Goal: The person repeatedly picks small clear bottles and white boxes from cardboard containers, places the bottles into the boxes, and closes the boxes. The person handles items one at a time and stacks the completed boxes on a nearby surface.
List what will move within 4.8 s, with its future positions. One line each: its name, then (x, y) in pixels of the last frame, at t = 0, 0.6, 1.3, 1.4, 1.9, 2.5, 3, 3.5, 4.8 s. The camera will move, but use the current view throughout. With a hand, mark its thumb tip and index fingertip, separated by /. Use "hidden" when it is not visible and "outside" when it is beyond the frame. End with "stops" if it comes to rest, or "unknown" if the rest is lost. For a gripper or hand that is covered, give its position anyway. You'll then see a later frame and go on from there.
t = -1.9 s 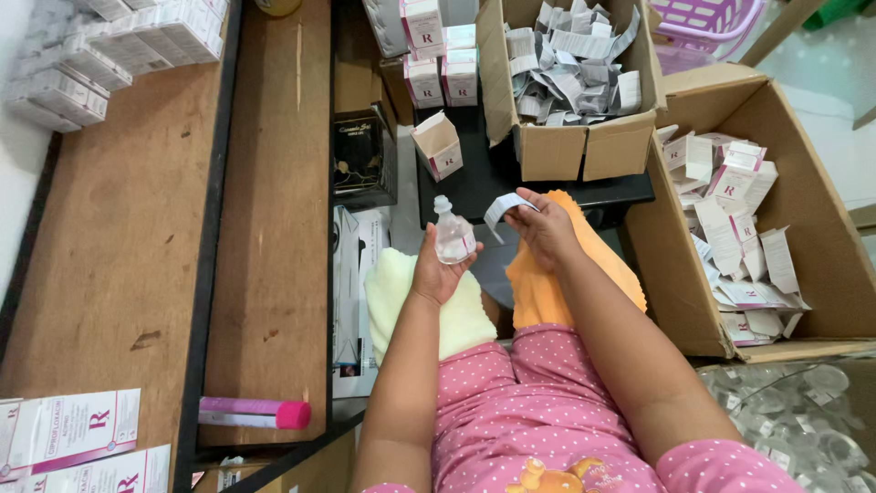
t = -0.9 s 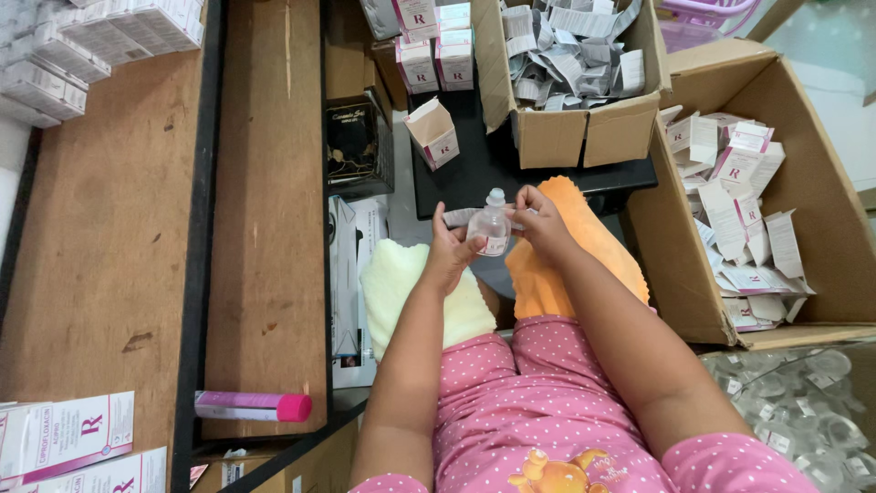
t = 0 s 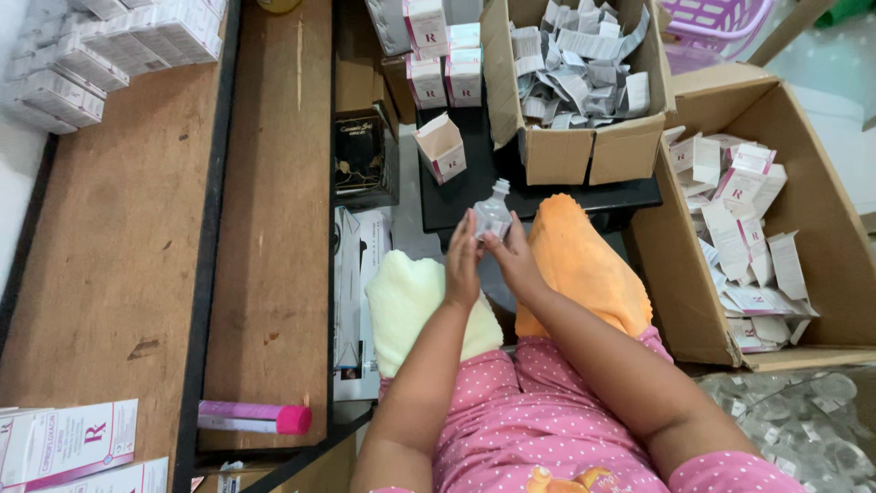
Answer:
small clear bottle: (493, 215) (495, 217) (497, 212) (495, 212) (486, 194) (472, 176) (473, 178) (482, 182) (474, 187)
folded paper leaflet: (491, 223) (493, 224) (495, 219) (493, 219) (485, 204) (473, 183) (474, 185) (484, 189) hidden
white and pink Rx box: (441, 149) (441, 149) (435, 142) (436, 140) (463, 155) (460, 171) (459, 178) (462, 181) (465, 185)
left hand: (466, 238)/(469, 213) (478, 244)/(486, 220) (450, 160)/(426, 147) (452, 161)/(428, 143) (487, 194)/(469, 167) (484, 202)/(453, 178) (473, 197)/(452, 176) (474, 200)/(452, 175) (476, 206)/(450, 180)
right hand: (490, 235)/(507, 210) (496, 234)/(496, 216) (501, 221)/(499, 213) (498, 223)/(498, 212) (492, 212)/(491, 186) (470, 201)/(484, 159) (462, 197)/(489, 164) (469, 202)/(504, 172) (488, 176)/(499, 151)

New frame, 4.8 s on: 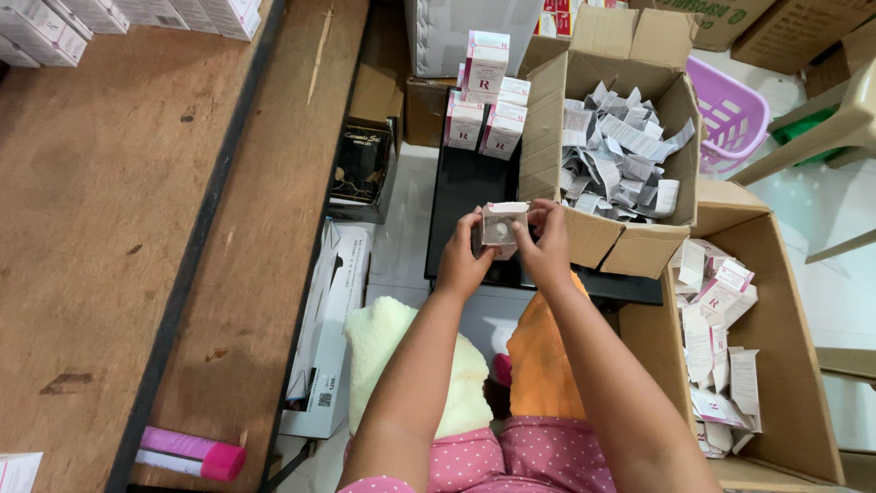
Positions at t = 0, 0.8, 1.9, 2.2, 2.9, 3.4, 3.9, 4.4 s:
white and pink Rx box: (502, 230) (500, 229) (497, 226) (494, 226) (558, 81) (551, 69) (503, 26) (503, 26)
left hand: (497, 248)/(478, 217) (495, 249)/(491, 221) (479, 228)/(470, 223) (476, 231)/(478, 223) (473, 218)/(472, 216) (475, 223)/(474, 218) (486, 220)/(483, 216) (660, 382)/(680, 368)
right hand: (519, 224)/(536, 203) (516, 213)/(527, 181) (506, 234)/(507, 228) (492, 245)/(501, 235) (556, 99)/(584, 73) (539, 85)/(560, 37) (640, 243)/(651, 227) (744, 432)/(748, 421)

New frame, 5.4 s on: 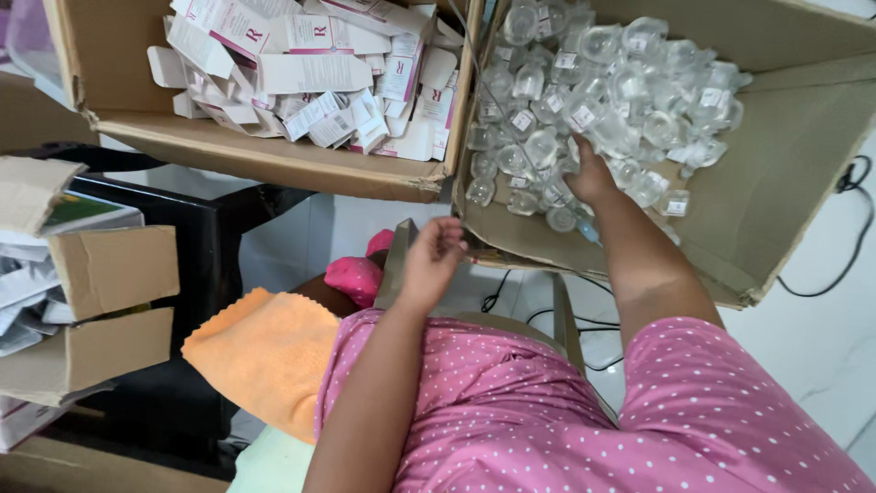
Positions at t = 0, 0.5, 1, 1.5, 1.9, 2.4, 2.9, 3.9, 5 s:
small clear bottle: hidden hidden (545, 145) (331, 254) (322, 254) (121, 426) outside outside outside
white and pink Rx box: (367, 120) (367, 120) (367, 120) (351, 133) (367, 118) (184, 205) (205, 438) outside outside
left hand: (462, 248)/(459, 226) (470, 243)/(467, 225) (472, 245)/(433, 207) (352, 231)/(331, 225) (351, 234)/(330, 227) (166, 383)/(119, 388) (151, 480)/outside outside outside
right hand: (563, 178)/(577, 137) (521, 157)/(534, 145) (537, 161)/(568, 151) (347, 158)/(344, 142) (373, 128)/(372, 126) (219, 258)/(223, 199) (227, 437)/(197, 424) outside outside

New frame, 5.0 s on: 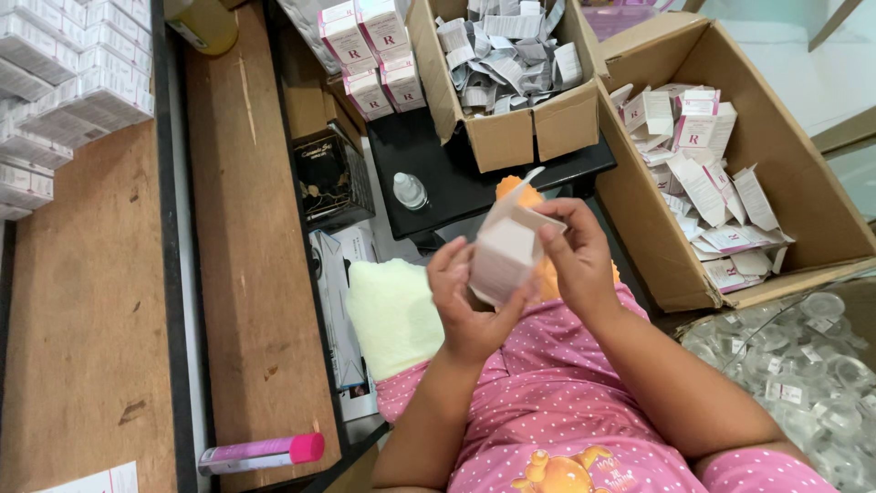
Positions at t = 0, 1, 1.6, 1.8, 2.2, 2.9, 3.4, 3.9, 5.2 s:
white and pink Rx box: (505, 253) (511, 285) (507, 292) (501, 288) (477, 268) (503, 223) (480, 224) (363, 245) (400, 175)
left hand: (529, 287)/(469, 247) (508, 277)/(468, 234) (500, 272)/(491, 245) (477, 251)/(469, 230) (440, 250)/(468, 239) (520, 264)/(502, 226) (445, 245)/(438, 218) (388, 256)/(335, 283) (428, 228)/(390, 222)
right hand: (541, 231)/(533, 217) (533, 252)/(524, 243) (518, 269)/(517, 252) (522, 260)/(515, 226) (505, 293)/(494, 238) (542, 210)/(549, 218) (529, 202)/(533, 217) (412, 208)/(398, 186) (596, 74)/(575, 52)

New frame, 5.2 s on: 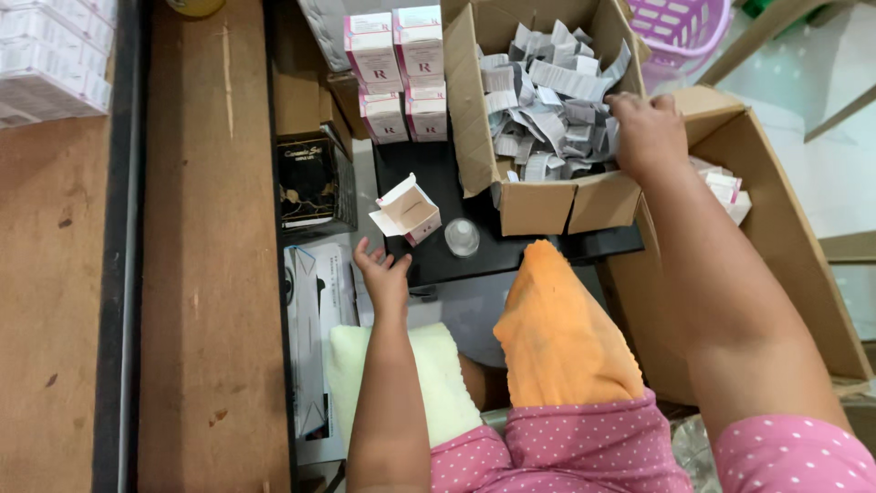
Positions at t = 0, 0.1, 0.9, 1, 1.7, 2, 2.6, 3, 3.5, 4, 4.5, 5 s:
small clear bottle: (461, 237) (461, 237) (461, 237) (461, 237) (454, 253) (453, 279) (449, 280) (456, 279) (444, 260) (471, 255) (413, 180) (395, 196)
white and pink Rx box: (409, 214) (409, 214) (409, 214) (409, 214) (409, 214) (409, 214) (409, 214) (409, 214) (409, 214) (395, 217) (401, 194) (402, 203)
folded paper leaflet: hidden hidden (456, 282) (451, 278) (412, 266) (435, 271) (459, 280) (454, 279) (439, 261) (470, 256) (419, 185) (406, 202)
left hand: (410, 257)/(366, 240) (407, 259)/(366, 242) (443, 300)/(413, 252) (434, 289)/(412, 255) (399, 269)/(383, 258) (414, 260)/(414, 255) (449, 285)/(440, 260) (456, 296)/(448, 254) (438, 275)/(434, 250) (420, 253)/(385, 228) (412, 246)/(386, 209) (414, 250)/(387, 209)
right hand: (633, 134)/(616, 104) (632, 140)/(612, 104) (485, 267)/(485, 254) (480, 265)/(479, 253) (465, 249)/(470, 234) (465, 275)/(463, 267) (481, 268)/(485, 259) (485, 261)/(489, 250) (448, 281)/(448, 254) (473, 270)/(477, 246) (415, 202)/(438, 168) (407, 221)/(413, 178)

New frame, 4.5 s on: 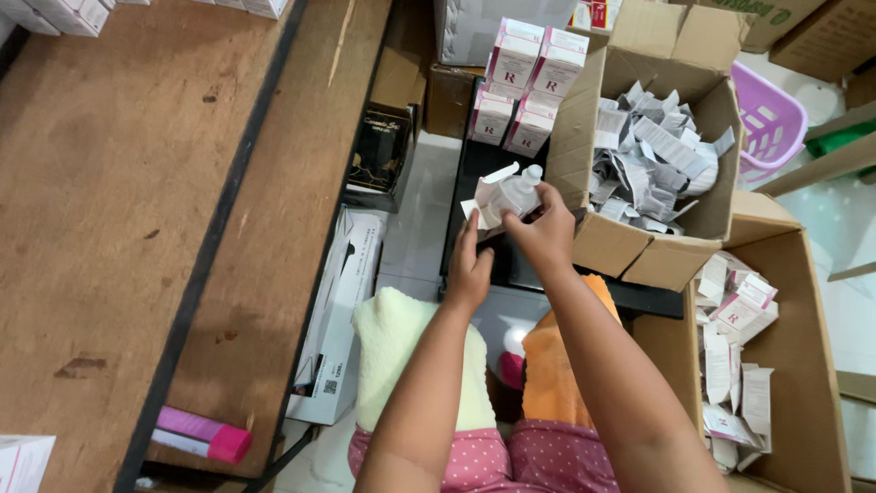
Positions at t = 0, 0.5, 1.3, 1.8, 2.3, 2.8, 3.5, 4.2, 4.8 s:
small clear bottle: (517, 193) (494, 202) hidden hidden hidden hidden hidden hidden hidden
white and pink Rx box: (495, 203) (491, 210) (494, 215) (492, 217) (491, 223) (493, 226) (504, 151) (612, 153) hidden
folded paper leaflet: (515, 199) (494, 210) hidden hidden hidden hidden hidden hidden hidden
left hand: (488, 251)/(474, 212) (488, 255)/(473, 212) (493, 257)/(475, 215) (489, 250)/(481, 214) (486, 244)/(468, 218) (478, 250)/(467, 221) (456, 261)/(453, 242) (575, 278)/(584, 263) (654, 429)/(645, 418)
right hand: (508, 213)/(534, 189) (490, 227)/(509, 191) (489, 225)/(504, 200) (500, 216)/(502, 207) (500, 242)/(497, 219) (490, 253)/(501, 234) (506, 168)/(505, 152) (725, 457)/(729, 457) (578, 480)/(585, 474)

